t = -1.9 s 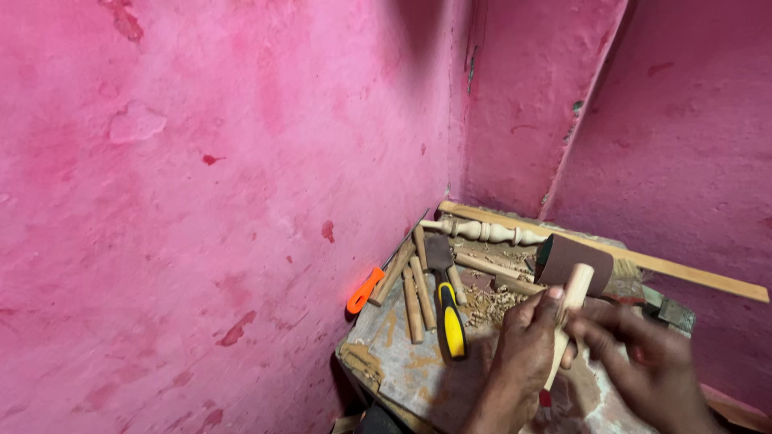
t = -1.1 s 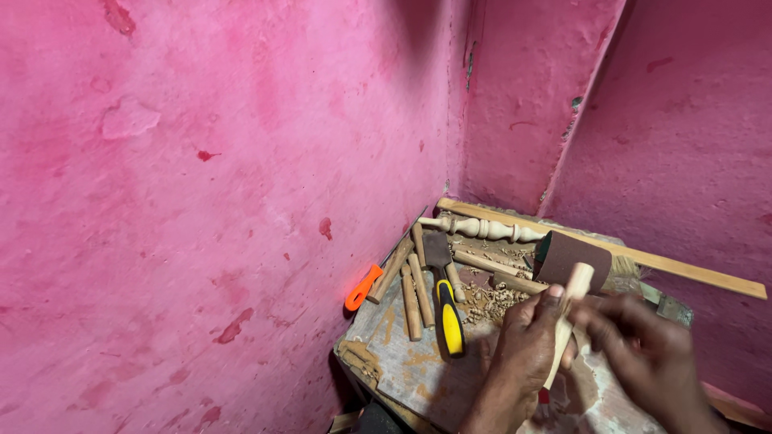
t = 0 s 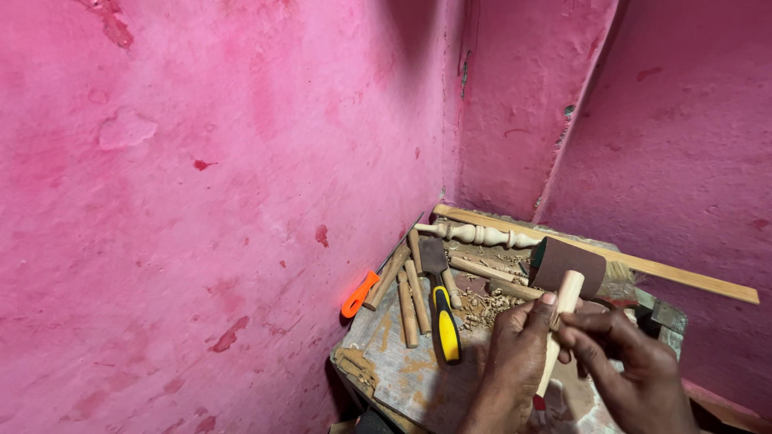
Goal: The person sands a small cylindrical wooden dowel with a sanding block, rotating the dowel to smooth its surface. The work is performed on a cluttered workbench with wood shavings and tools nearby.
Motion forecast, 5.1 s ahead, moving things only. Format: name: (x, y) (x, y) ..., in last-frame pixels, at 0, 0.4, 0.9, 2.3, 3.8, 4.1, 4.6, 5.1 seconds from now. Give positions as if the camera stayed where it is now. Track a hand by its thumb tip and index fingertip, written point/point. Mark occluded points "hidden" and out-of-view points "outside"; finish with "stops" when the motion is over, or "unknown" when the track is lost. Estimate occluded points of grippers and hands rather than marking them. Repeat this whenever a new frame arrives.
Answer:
red-handled scraping knife: (601, 341) (604, 340) (599, 345) (610, 318) (606, 325) (605, 337) (612, 325) (603, 329)
left hand: (551, 291)/(574, 318) (551, 290)/(568, 284) (554, 294)/(574, 284) (556, 305)/(572, 284) (554, 298)/(574, 304) (550, 296)/(572, 307) (553, 297)/(578, 315) (546, 290)/(575, 305)
right hand: (584, 324)/(577, 313) (583, 331)/(576, 318) (577, 332)/(571, 313) (601, 309)/(597, 297) (591, 297)/(585, 280) (581, 328)/(574, 311) (599, 303)/(591, 286) (585, 314)/(579, 296)

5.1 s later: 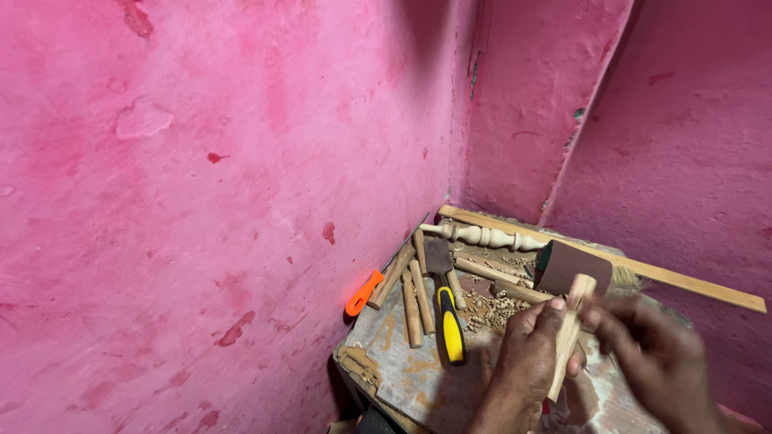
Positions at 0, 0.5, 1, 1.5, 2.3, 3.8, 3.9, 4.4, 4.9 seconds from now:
red-handled scraping knife: (615, 338) (609, 358) (613, 338) (615, 340) (619, 333) (618, 341) (619, 339) (615, 345) (619, 349)
left hand: (557, 296)/(587, 312) (560, 297)/(593, 312) (556, 299)/(579, 329) (560, 303)/(585, 329) (564, 304)/(584, 309) (557, 300)/(580, 288) (561, 306)/(587, 297) (561, 304)/(586, 293) (562, 299)/(582, 280)
right hand: (596, 322)/(591, 303) (586, 341)/(580, 321) (595, 327)/(589, 313) (600, 315)/(595, 298) (606, 308)/(601, 289) (591, 328)/(587, 321) (607, 310)/(602, 293) (603, 326)/(597, 313) (591, 338)/(584, 325)

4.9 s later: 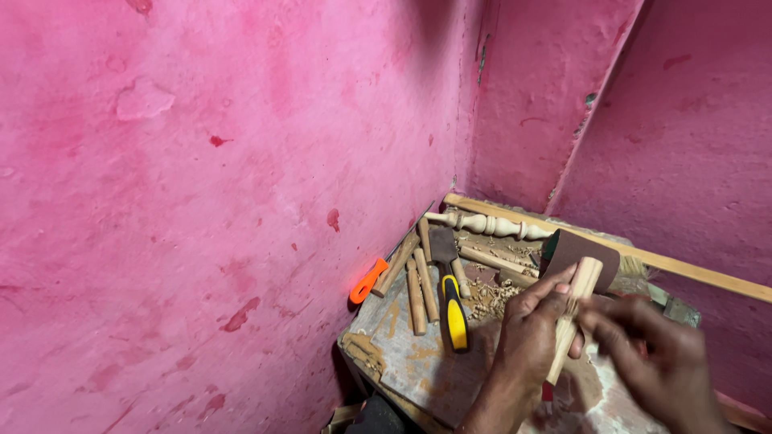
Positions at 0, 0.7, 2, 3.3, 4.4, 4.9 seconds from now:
red-handled scraping knife: (620, 336) (613, 344) (621, 315) (621, 322) (624, 320) (617, 326)
left hand: (564, 285)/(585, 267) (564, 290)/(586, 274) (569, 287)/(591, 287) (573, 292)/(588, 273) (573, 294)/(591, 280) (564, 290)/(581, 273)
right hand: (591, 325)/(585, 312) (597, 327)/(590, 306) (604, 301)/(601, 286) (602, 300)/(597, 287) (614, 297)/(609, 278) (599, 306)/(595, 291)

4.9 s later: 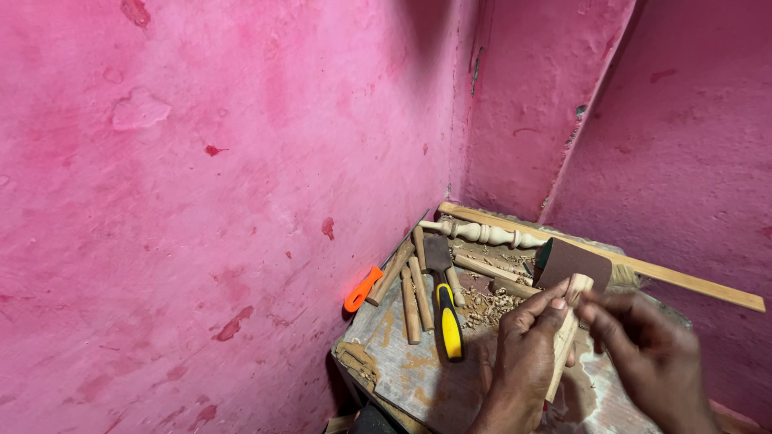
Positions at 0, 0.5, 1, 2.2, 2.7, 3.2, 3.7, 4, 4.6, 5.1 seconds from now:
red-handled scraping knife: (613, 334) (607, 348) (608, 324) (615, 327) (614, 336) (606, 354) (608, 343) (608, 357) (616, 328) (617, 330)
left hand: (560, 299)/(576, 282) (551, 294)/(568, 282) (559, 298)/(581, 292) (559, 292)/(585, 292) (561, 296)/(588, 303) (549, 292)/(573, 303) (552, 294)/(573, 308) (555, 294)/(575, 301) (559, 296)/(579, 308) (557, 298)/(579, 307)
right hand: (595, 315)/(591, 299) (582, 333)/(575, 316) (593, 320)/(586, 301) (593, 325)/(585, 310) (597, 317)/(590, 297) (581, 334)/(573, 312) (587, 333)/(580, 314) (587, 341)/(580, 318) (601, 316)/(594, 295) (597, 327)/(590, 308)

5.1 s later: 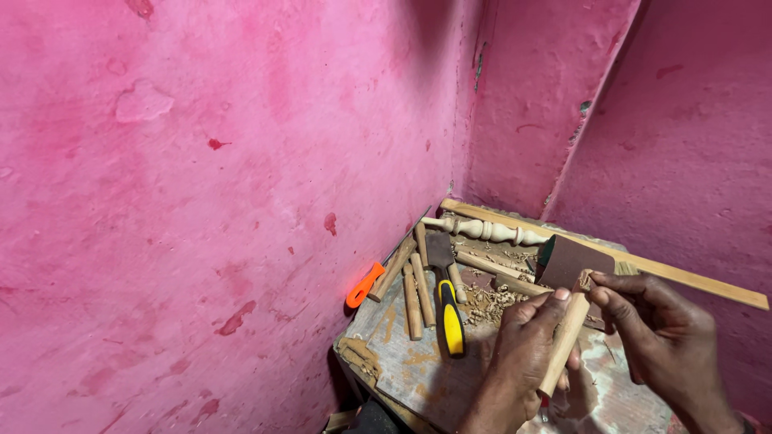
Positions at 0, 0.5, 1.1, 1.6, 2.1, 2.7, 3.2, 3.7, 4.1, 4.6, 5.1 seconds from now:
pale wooden dowel: (566, 335) (568, 329) (566, 324) (561, 320) (562, 337) (563, 330) (568, 325) (565, 327) (567, 321) (565, 337) (566, 329)
red-handled scraping knife: (620, 322) (619, 328) (610, 341) (612, 317) (614, 326) (608, 354) (616, 337) (616, 317) (614, 320) (620, 327) (613, 332)
right hand: (600, 319)/(593, 301) (598, 321)/(592, 299) (587, 334)/(581, 311) (593, 316)/(587, 300) (598, 307)/(593, 288) (590, 334)/(583, 311) (592, 328)/(584, 313) (596, 318)/(589, 299) (592, 317)/(587, 302) (606, 304)/(600, 284) (595, 322)/(588, 305)

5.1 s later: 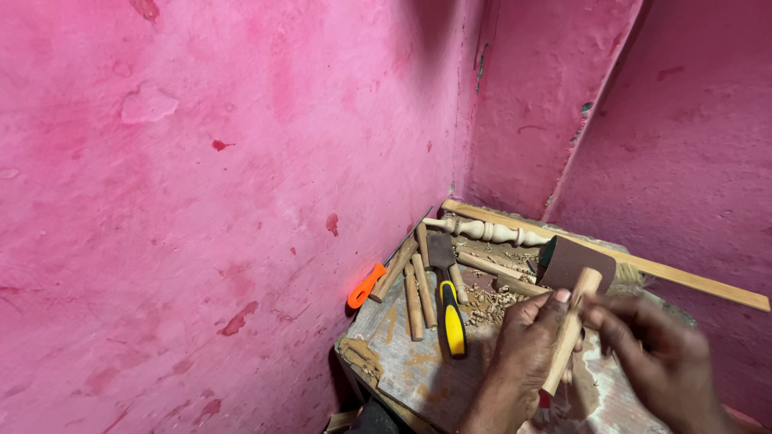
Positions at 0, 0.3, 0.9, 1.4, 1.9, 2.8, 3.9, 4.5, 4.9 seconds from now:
red-handled scraping knife: (618, 335) (619, 329) (609, 358) (622, 342) (625, 331) (627, 330) (615, 359) (616, 326) (615, 331)
left hand: (563, 290)/(582, 301) (566, 292)/(589, 285) (557, 289)/(578, 287) (567, 290)/(587, 309) (572, 295)/(594, 302) (573, 296)/(597, 304) (564, 288)/(582, 286) (565, 287)/(585, 299) (562, 291)/(581, 307)
right hand: (599, 325)/(593, 308) (608, 304)/(602, 283) (589, 342)/(579, 319) (595, 330)/(587, 315) (615, 311)/(606, 291) (619, 301)/(613, 284) (590, 353)/(582, 337) (594, 328)/(586, 310) (601, 308)/(592, 287)

